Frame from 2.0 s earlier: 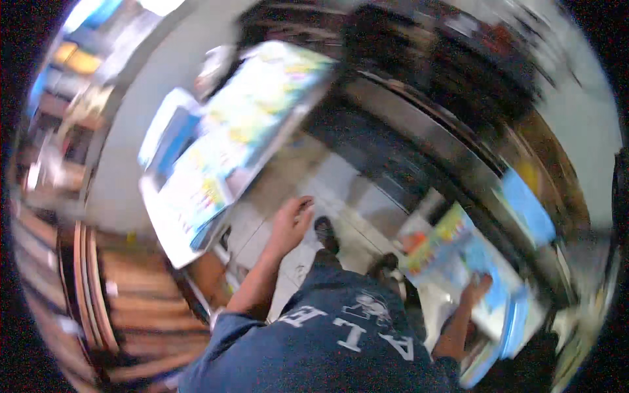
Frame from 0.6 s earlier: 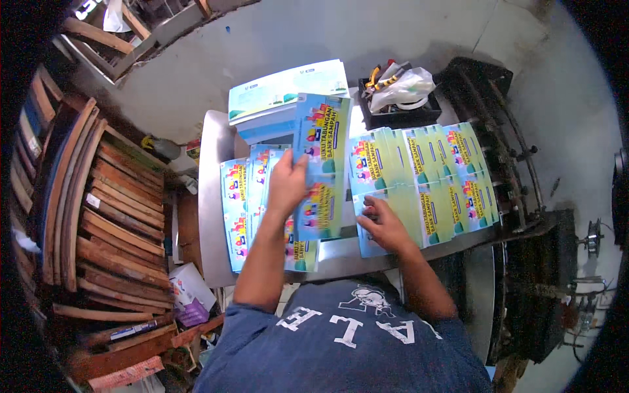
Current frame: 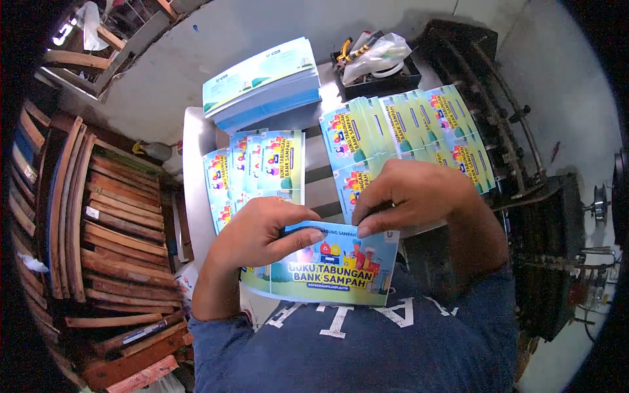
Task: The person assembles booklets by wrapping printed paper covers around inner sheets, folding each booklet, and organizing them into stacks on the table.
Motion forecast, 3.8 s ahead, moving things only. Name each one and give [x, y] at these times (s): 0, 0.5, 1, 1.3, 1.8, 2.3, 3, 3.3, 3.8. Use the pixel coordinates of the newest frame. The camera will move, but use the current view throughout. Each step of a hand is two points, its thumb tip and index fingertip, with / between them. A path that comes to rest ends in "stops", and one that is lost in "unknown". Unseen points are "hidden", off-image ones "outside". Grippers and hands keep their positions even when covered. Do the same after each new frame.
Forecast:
colorful printed booklet: [319, 263] [321, 270] [325, 275] [344, 265] [367, 277] [275, 194] [262, 173] stops
colorful printed booklet: [348, 164] [348, 164] [348, 164] [348, 164] [348, 164] [348, 164] [332, 164] [303, 167] [328, 253]
left hand: [316, 239]/[314, 228] [315, 245]/[317, 235] [322, 232]/[327, 237] [343, 232]/[349, 236] [376, 240]/[373, 245] [275, 178]/[263, 159] [313, 151]/[312, 154] [275, 149]/[281, 149] [322, 218]/[318, 208]
right hand: [365, 232]/[361, 224] [362, 240]/[353, 239] [368, 238]/[358, 227] [367, 236]/[363, 218] [400, 228]/[411, 217] [417, 236]/[424, 215] [374, 199]/[383, 171] [389, 188]/[392, 168] [371, 236]/[364, 229]

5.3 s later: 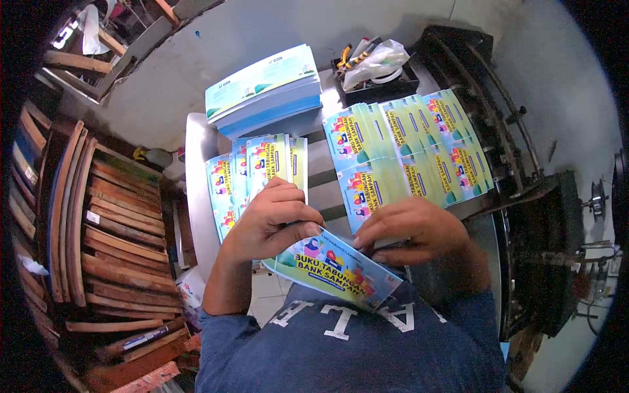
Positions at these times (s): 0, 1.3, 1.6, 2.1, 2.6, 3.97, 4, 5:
colorful printed booklet: [329, 267] [415, 317] [434, 350] [466, 384] [451, 363] hidden hidden hidden
small bunch of colorful booklets: hidden hidden hidden hidden hidden [326, 161] [326, 161] [361, 156]
left hand: [320, 236]/[319, 226] [393, 281]/[392, 276] [420, 285]/[415, 279] [433, 351]/[442, 344] [389, 317]/[392, 308] [311, 165]/[300, 151] [311, 166]/[299, 151] [369, 147]/[369, 153]
right hand: [372, 262]/[361, 248] [441, 289]/[439, 285] [390, 327]/[409, 320] [445, 385]/[453, 380] [432, 367]/[447, 363] [382, 184]/[395, 154] [379, 183]/[394, 151] [400, 169]/[408, 147]

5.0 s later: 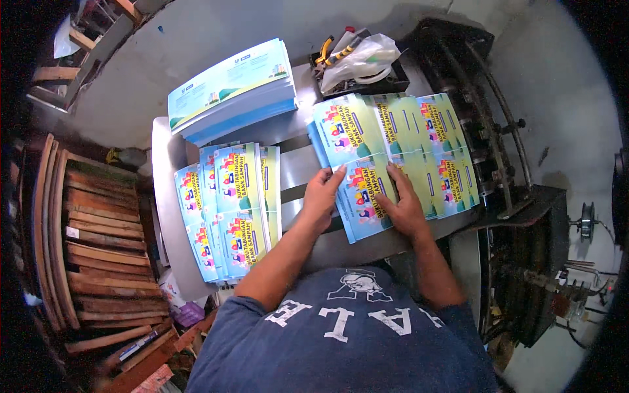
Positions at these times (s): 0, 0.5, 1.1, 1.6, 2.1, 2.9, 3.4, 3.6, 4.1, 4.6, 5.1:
colorful printed booklet: [354, 165] [296, 181] [317, 178] [325, 187] [386, 155] [313, 199] [322, 173] [298, 184] [267, 204] [266, 191] [279, 194]
small bunch of colorful booklets: [332, 177] [289, 185] [312, 182] [322, 193] [307, 193] [319, 196] hidden hidden hidden hidden hidden
left hand: [342, 168]/[343, 172] [283, 183]/[280, 184] [312, 186]/[304, 173] [310, 194]/[318, 196] [290, 197]/[305, 202] [294, 192]/[304, 193] [297, 188]/[294, 172] [259, 183]/[300, 168] [262, 213]/[299, 182] [255, 259]/[265, 207] [222, 262]/[237, 198]
right hand: [377, 196]/[390, 168] [370, 202]/[380, 174] [365, 234]/[368, 208] [356, 201]/[367, 177] [404, 163]/[399, 154] [334, 206]/[334, 189] [345, 199]/[343, 181] [327, 230]/[315, 198] [332, 251]/[323, 242] [343, 248]/[324, 221] [378, 223]/[361, 195]

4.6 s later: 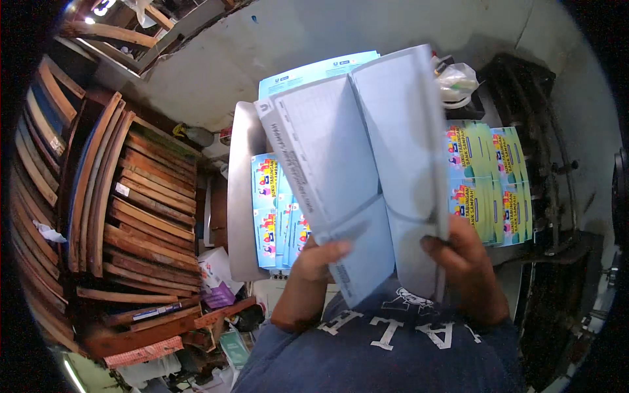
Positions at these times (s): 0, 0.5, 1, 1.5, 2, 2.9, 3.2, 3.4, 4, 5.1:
colorful printed booklet: [364, 187] [374, 192] [414, 195] [521, 203] [502, 194] [512, 186] stops
small bunch of colorful booklets: hidden hidden [416, 205] [395, 200] [383, 200] [373, 203] [418, 191] [425, 187] [455, 197] [455, 197]
colorful printed booklet: hidden hidden hidden hidden hidden hidden hidden hidden [421, 277] [412, 309]
left hand: [344, 247]/[357, 202] [309, 243]/[332, 188] [411, 207]/[388, 173] [384, 201]/[367, 188] [368, 194]/[362, 183] [360, 200]/[335, 177] [409, 189]/[379, 162] [433, 169]/[418, 154] [445, 247]/[444, 240] [443, 286]/[444, 281]
right hand: [427, 250]/[415, 223] [457, 234]/[444, 208] [436, 207]/[429, 195] [532, 217]/[532, 203] [514, 212]/[516, 192] [414, 197]/[419, 165] [446, 187]/[454, 163] [444, 191]/[450, 172] [484, 243]/[471, 232] [475, 283]/[463, 274]

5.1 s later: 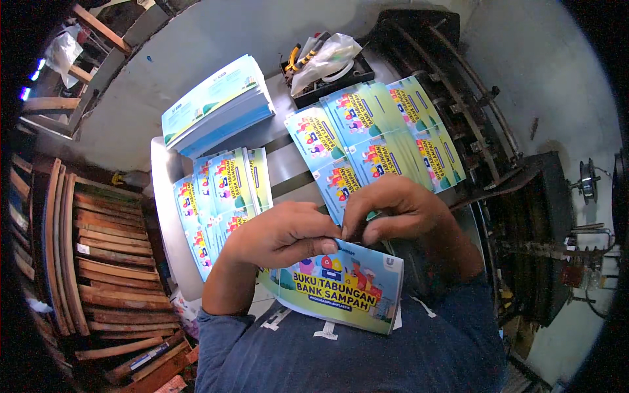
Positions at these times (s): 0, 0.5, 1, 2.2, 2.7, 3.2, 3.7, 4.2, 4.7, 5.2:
colorful printed booklet: [329, 282] [326, 281] [349, 257] [235, 210] [235, 210] [284, 183] [286, 182] [306, 227] hidden hidden
fanned pile of colorful booklets: [209, 216] [209, 216] [209, 216] [209, 216] [213, 221] [238, 209] [235, 207] [260, 214] [260, 214] hidden
left hand: [332, 250]/[336, 244] [332, 246]/[337, 240] [355, 220]/[353, 221] [304, 142]/[278, 124] [232, 191]/[203, 192] [231, 217]/[205, 216] [228, 213]/[206, 206] [232, 178]/[220, 163] [396, 312]/[405, 312] [408, 334]/[416, 322]
right hand: [363, 238]/[352, 232] [361, 247]/[350, 235] [364, 224]/[363, 210] [362, 195]/[367, 165] [358, 185]/[364, 155] [290, 219]/[296, 181] [286, 213]/[304, 178] [308, 286]/[319, 277] [371, 389]/[371, 386] [356, 373]/[354, 374]

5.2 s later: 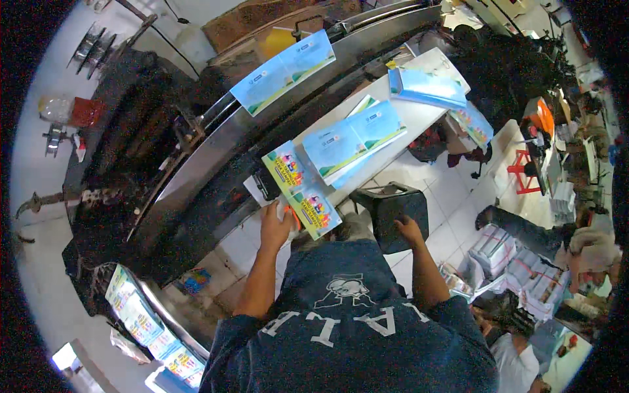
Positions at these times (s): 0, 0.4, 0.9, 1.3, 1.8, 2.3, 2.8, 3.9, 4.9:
black plastic stool: [398, 218] [414, 210] hidden hidden hidden hidden hidden hidden hidden
loose stack of light blue booklets: [354, 140] [354, 140] [354, 140] [354, 140] [354, 140] [352, 137] [358, 131] [353, 132] [380, 119]
left hand: [290, 211]/[278, 200] [303, 189]/[281, 170] [339, 165]/[317, 136] [342, 161]/[325, 132] [366, 133]/[352, 110] [354, 123]/[343, 111] [350, 116]/[338, 115] [352, 111]/[337, 115] [391, 118]/[392, 105]
right hand: [396, 221]/[401, 218] [417, 210]/[419, 205] [431, 213]/[429, 221] [414, 205]/[406, 210] [407, 178]/[406, 179] [420, 155]/[413, 153] [392, 148]/[382, 129] [380, 166]/[375, 147] [415, 135]/[408, 115]

